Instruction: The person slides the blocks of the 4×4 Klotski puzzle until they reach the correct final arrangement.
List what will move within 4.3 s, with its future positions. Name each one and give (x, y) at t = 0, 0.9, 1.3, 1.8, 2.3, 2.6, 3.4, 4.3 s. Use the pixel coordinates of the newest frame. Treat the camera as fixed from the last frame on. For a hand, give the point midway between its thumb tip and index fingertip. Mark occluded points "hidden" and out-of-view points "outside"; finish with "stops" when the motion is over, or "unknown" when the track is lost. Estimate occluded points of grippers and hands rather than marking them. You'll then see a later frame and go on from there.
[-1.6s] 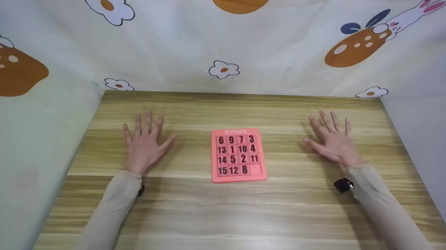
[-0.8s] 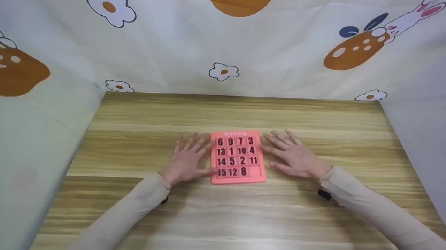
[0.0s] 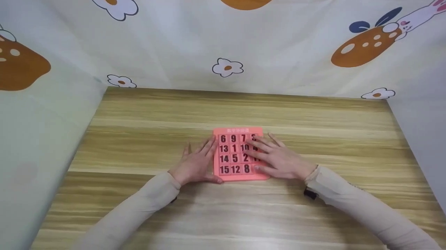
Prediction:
pink number 2 tile: (246, 158) (246, 158) (246, 158) (246, 158) (246, 158) (245, 158) (245, 147) (245, 147)
pink number 4 tile: (255, 148) (257, 157) stops
pink number 5 tile: (235, 158) (235, 158) (235, 158) (235, 158) (235, 158) (235, 158) (246, 158) hidden
pink number 10 tile: (245, 148) (245, 148) (245, 148) (248, 148) (252, 147) stops
pink number 13 tile: (224, 149) (224, 149) (224, 149) (224, 149) (224, 149) (224, 149) (224, 149) (224, 159)
right hand: (247, 161) (254, 161) (246, 157) (236, 156) (234, 166) (246, 166) (244, 163) (225, 165)

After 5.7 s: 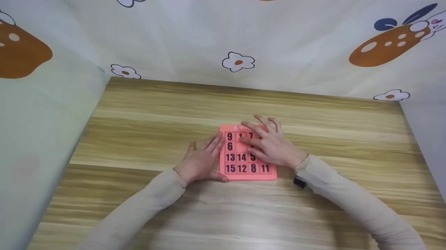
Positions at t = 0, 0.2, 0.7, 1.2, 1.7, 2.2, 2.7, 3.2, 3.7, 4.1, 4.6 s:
pink number 2 tile: (252, 146) (252, 146) (241, 147) stops
pink number 5 tile: (253, 158) (253, 158) (253, 158) (253, 158) (253, 158) (253, 158) (252, 157) (252, 146) stops
pink number 6 tile: (230, 147) (230, 147) (230, 147) (230, 147) (230, 147) (230, 147) (230, 147) (230, 147) (230, 147) (230, 158) (229, 157)
pink number 13 tile: (231, 158) (231, 158) (231, 158) (231, 158) (231, 158) (231, 158) (231, 158) (231, 158) (241, 157) stops
right hand: (241, 148) (245, 146) (243, 156) (251, 165) (262, 158) (262, 156) (252, 162) (246, 163) (237, 161) (231, 162) (227, 154)

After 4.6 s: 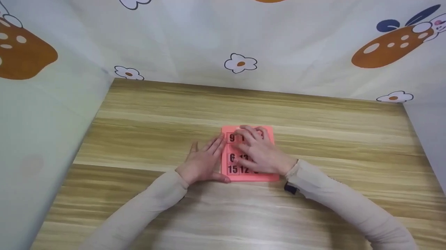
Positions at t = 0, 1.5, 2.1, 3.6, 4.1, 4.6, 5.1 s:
pink number 7 tile: (255, 138) (255, 138) (255, 138) (255, 138) (255, 138) (255, 138) (255, 148)
right hand: (229, 155) (249, 147) (252, 154) (265, 157) (266, 154) (261, 162) (255, 155)

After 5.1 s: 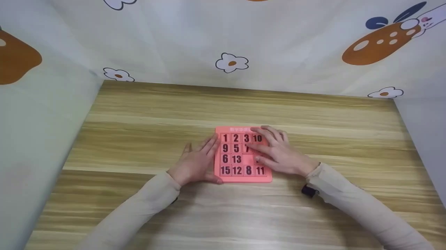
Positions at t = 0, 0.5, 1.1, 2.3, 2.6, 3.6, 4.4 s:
pink number 2 tile: (236, 138) (236, 138) (236, 139) (236, 148) stops
pink number 4 tile: (258, 156) (258, 156) (258, 156) (258, 156) (258, 139) (261, 138) (261, 138)
pink number 7 tile: (247, 149) (250, 160) stops
pink number 10 tile: (257, 138) hidden hidden (247, 139) (247, 138) (247, 141) (248, 149)
right hand: (249, 155) (242, 158) (238, 147) (249, 152) (257, 150) (246, 150) (251, 148)

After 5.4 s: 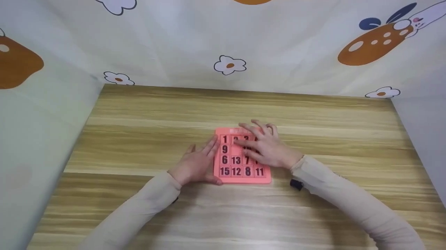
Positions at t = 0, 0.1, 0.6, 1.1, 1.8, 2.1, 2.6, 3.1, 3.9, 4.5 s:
pink number 5 tile: (253, 147) (253, 147) (253, 147) (253, 147) (253, 147) (252, 146) (251, 147) (251, 147) (252, 146) (237, 144)
pink number 7 tile: (247, 160) (247, 160) (247, 160) (247, 160) (247, 160) (247, 160) (253, 156) hidden hidden (264, 158)
pink number 13 tile: (236, 160) (236, 160) (236, 160) (236, 160) (236, 160) (236, 160) (236, 160) (241, 157) (253, 157) (252, 157)
right hand: (236, 150) (236, 147) (250, 140) (258, 148) (262, 151) (256, 157) (256, 162) (245, 163) (250, 156) (251, 162)

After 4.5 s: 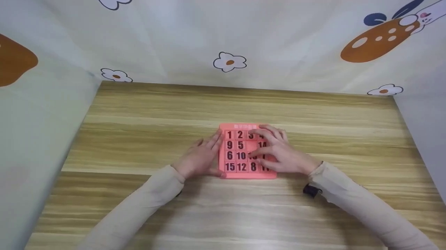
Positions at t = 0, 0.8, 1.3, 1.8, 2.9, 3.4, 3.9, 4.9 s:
pink number 6 tile: (230, 156) (230, 156) (241, 156) (241, 156) (241, 145) stops
pink number 10 tile: (241, 156) (252, 156) stops
pink number 13 tile: (252, 156) (252, 145) stops
right hand: (251, 161) (250, 159) (240, 157) (236, 158) (248, 149) (253, 148) (261, 156) (253, 156)

